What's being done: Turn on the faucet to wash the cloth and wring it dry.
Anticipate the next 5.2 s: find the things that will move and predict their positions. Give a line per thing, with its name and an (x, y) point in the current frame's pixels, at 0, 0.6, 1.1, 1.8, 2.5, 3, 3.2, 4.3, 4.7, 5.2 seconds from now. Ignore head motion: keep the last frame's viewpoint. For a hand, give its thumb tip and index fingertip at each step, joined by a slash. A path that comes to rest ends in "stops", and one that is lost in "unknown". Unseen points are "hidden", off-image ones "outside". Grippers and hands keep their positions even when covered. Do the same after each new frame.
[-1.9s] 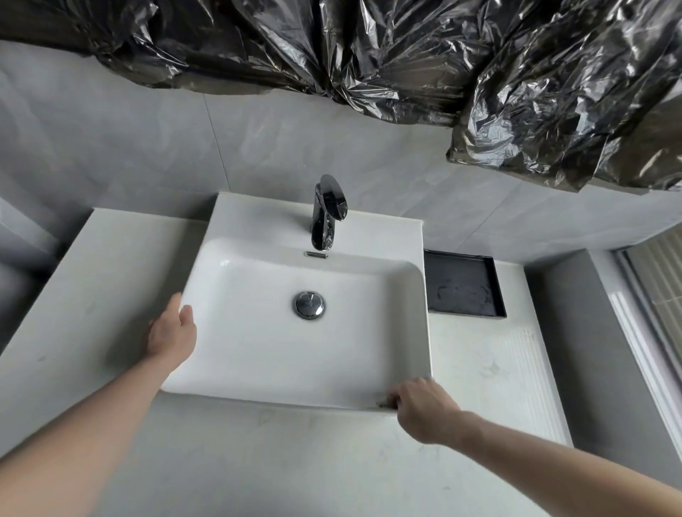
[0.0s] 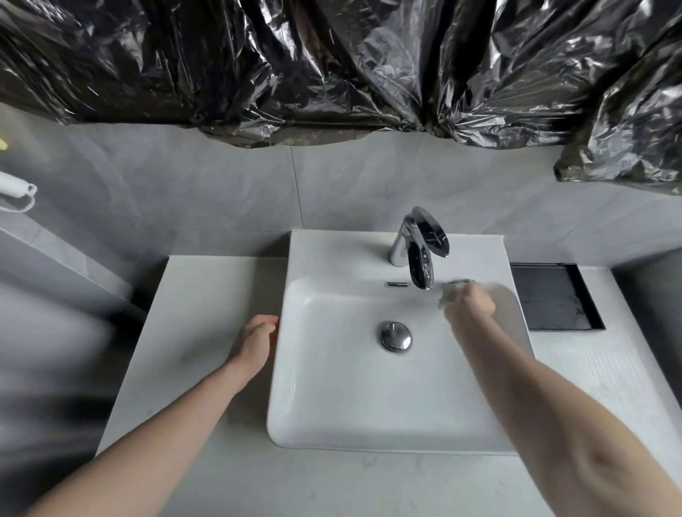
gray cloth: hidden (464, 336) (479, 341) (452, 361) (448, 368) (458, 356) (443, 352) (388, 321) (413, 326) (425, 317)
left hand: (275, 328)/(283, 323) (443, 244)/(446, 251) (435, 238)/(442, 246) (438, 353)/(432, 360) (387, 336)/(374, 321) (435, 346)/(442, 324) (428, 327)/(424, 333) (371, 296)/(374, 298) (405, 337)/(397, 315) (423, 293)/(422, 299)

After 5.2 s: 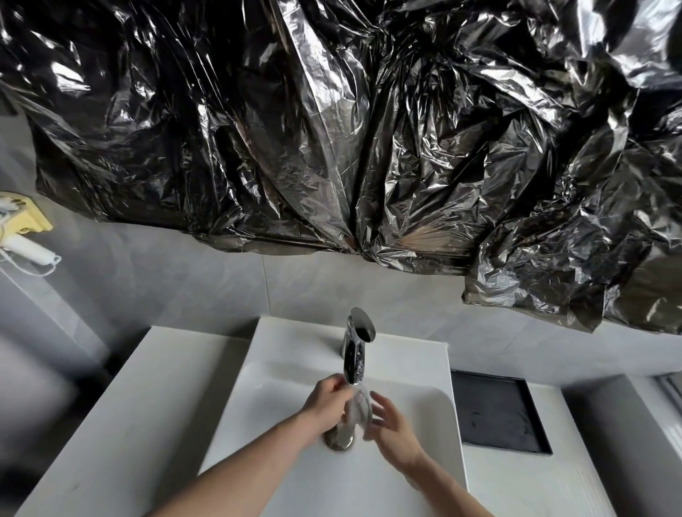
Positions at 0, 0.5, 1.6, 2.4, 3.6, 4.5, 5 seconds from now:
gray cloth: (356, 413) (341, 408) (344, 411) (345, 415) (354, 424) (354, 416) (352, 416)
left hand: (356, 388)/(356, 394) (322, 416)/(325, 387) (327, 397)/(324, 402) (345, 382)/(347, 407) (340, 397)/(332, 409) (316, 387)/(325, 373) (339, 366)/(373, 334)
right hand: (363, 437)/(365, 400) (338, 410)/(345, 418) (354, 392)/(345, 413) (361, 402)/(354, 402) (361, 390)/(355, 402) (361, 405)/(360, 408) (361, 404)/(357, 411)

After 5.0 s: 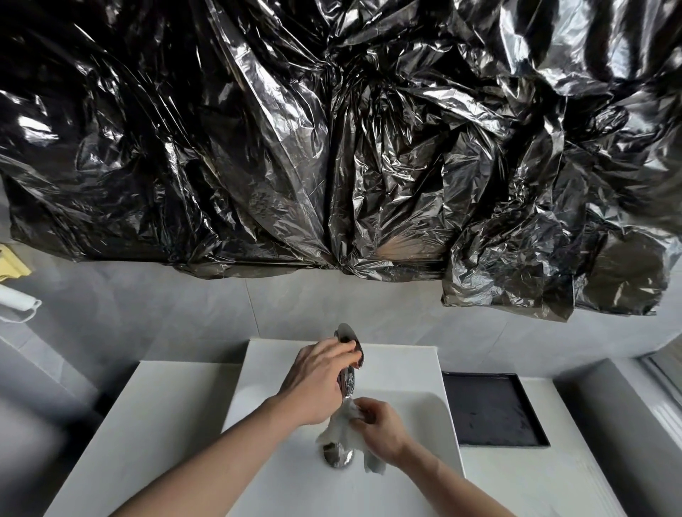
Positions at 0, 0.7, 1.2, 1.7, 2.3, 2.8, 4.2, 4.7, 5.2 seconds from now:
gray cloth: (346, 430) (373, 399) (360, 394) (370, 402) (350, 417) (359, 413) (355, 419) (356, 442) hidden
left hand: (328, 381)/(359, 345) (348, 385)/(353, 392) (348, 373)/(358, 384) (339, 433)/(363, 390) (338, 418)/(328, 425) (339, 421)/(353, 374) (354, 448)/(354, 414) (344, 439)/(353, 420) (354, 473)/(358, 471)
right hand: (354, 416)/(351, 424) (379, 399)/(381, 378) (363, 417)/(350, 409) (360, 435)/(364, 420) (371, 420)/(360, 425) (363, 429)/(372, 418) (371, 424)/(356, 403) (351, 478)/(353, 473) (386, 441)/(376, 445)

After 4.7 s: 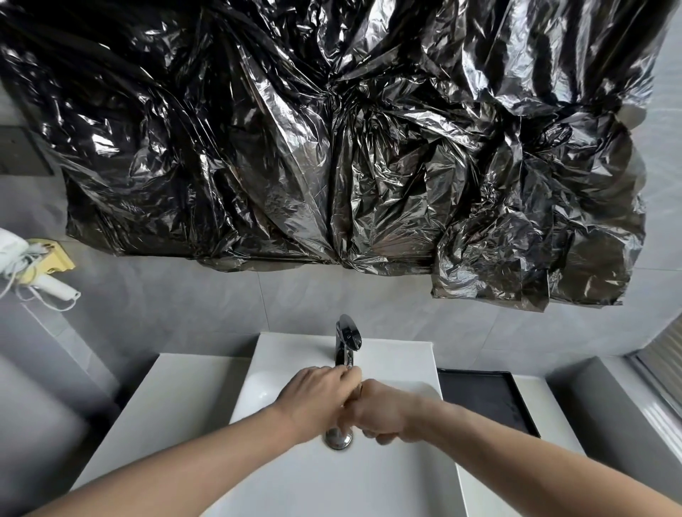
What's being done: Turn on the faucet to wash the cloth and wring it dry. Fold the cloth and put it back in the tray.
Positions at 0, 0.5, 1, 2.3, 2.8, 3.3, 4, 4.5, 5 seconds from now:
gray cloth: (351, 403) hidden hidden outside outside outside outside outside outside
left hand: (341, 402)/(349, 386) (350, 435)/(354, 433) (379, 457)/(376, 447) outside outside (553, 491)/(545, 484) outside outside outside
right hand: (346, 431)/(347, 426) (378, 410)/(370, 415) (385, 426)/(382, 430) outside outside outside outside outside outside

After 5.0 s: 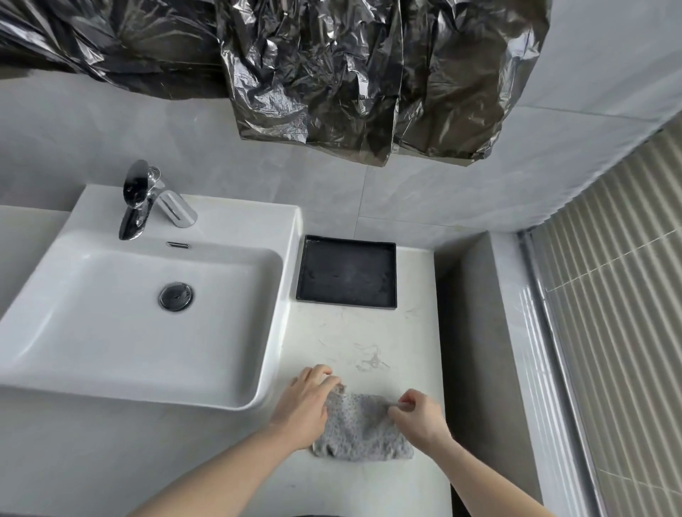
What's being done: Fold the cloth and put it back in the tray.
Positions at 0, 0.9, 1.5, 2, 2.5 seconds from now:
gray cloth: (359, 426) (339, 419) (366, 363) (350, 280) (344, 269)
left hand: (320, 404)/(339, 381) (328, 409)/(329, 383) (346, 361)/(339, 357) (328, 267)/(324, 267) (322, 292)/(325, 277)
right hand: (398, 413)/(400, 416) (352, 426)/(367, 415) (379, 365)/(379, 362) (361, 277)/(370, 269) (366, 296)/(361, 280)

